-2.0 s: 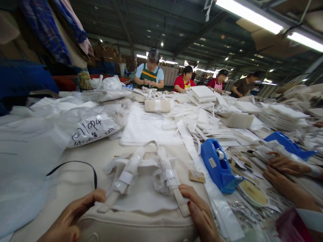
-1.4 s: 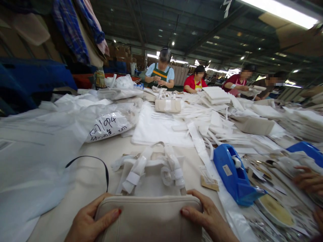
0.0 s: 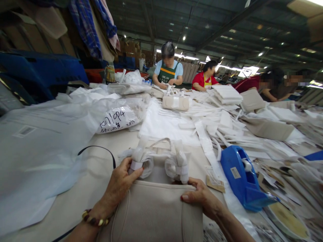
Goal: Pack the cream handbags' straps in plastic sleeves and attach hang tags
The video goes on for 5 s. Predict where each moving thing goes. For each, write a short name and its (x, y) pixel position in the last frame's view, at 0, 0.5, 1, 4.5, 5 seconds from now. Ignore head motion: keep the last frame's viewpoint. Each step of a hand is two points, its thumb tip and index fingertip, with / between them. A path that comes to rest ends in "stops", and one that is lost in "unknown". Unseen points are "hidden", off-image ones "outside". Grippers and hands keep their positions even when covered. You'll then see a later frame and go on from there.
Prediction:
cream handbag with wrapped straps: (155, 202) (156, 199) (154, 195) hidden hidden
right hand: (185, 200)/(174, 185) (184, 196)/(174, 179) (176, 187)/(173, 178) (235, 148)/(233, 131) (194, 152)/(195, 151)

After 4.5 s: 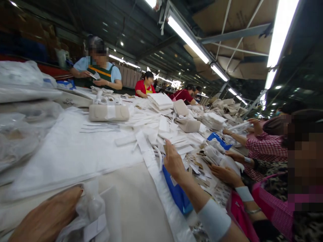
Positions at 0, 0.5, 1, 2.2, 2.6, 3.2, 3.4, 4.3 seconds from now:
cream handbag with wrapped straps: hidden hidden (71, 238) (90, 213) (79, 230) (79, 238) (78, 240) outside
clear plastic sleeve strip: hidden hidden hidden hidden hidden (135, 198) (137, 192) (126, 203)
right hand: (169, 157)/(165, 140) (132, 176)/(133, 174) (111, 175)/(109, 165) (117, 176)/(112, 171) (146, 171)/(145, 168) (133, 177)/(131, 178) (137, 169)/(135, 163) (115, 189)/(114, 188)

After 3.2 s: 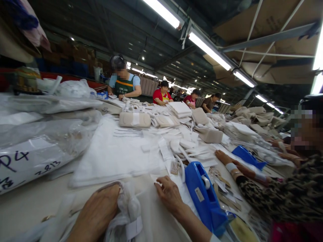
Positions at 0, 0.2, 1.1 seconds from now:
cream handbag with wrapped straps: (119, 232) (118, 233) outside
clear plastic sleeve strip: (160, 205) (162, 199) (153, 208)
right hand: (158, 183)/(156, 183) (161, 176)/(159, 170) (143, 192)/(142, 191)

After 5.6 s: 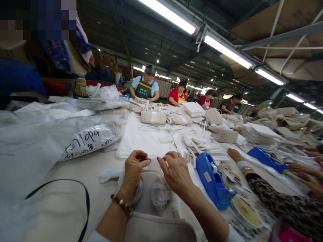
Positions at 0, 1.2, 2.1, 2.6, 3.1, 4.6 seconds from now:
cream handbag with wrapped straps: (151, 220) hidden (144, 235) outside (139, 241) (138, 239)
clear plastic sleeve strip: (154, 171) hidden (151, 203) (144, 233) (144, 230) (144, 229)

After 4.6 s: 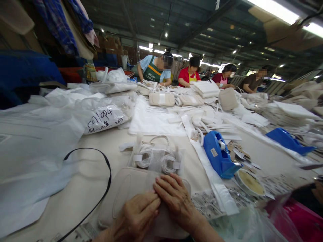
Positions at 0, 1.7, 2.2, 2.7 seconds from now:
cream handbag with wrapped straps: (149, 188) (152, 188) (152, 185) (153, 181)
clear plastic sleeve strip: (153, 182) (153, 198) (155, 192) (159, 167)
left hand: (152, 208)/(162, 196) (149, 214)/(161, 182) (152, 212)/(163, 181) (157, 207)/(164, 183)

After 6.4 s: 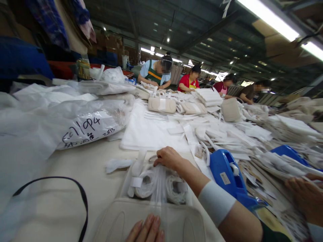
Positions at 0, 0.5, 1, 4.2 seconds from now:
cream handbag with wrapped straps: hidden hidden (150, 220) (148, 227)
clear plastic sleeve strip: (158, 194) (160, 193) (160, 194) (155, 220)
right hand: (155, 164)/(158, 161) (169, 165)/(165, 164) (169, 165)/(163, 164) (171, 215)/(160, 222)

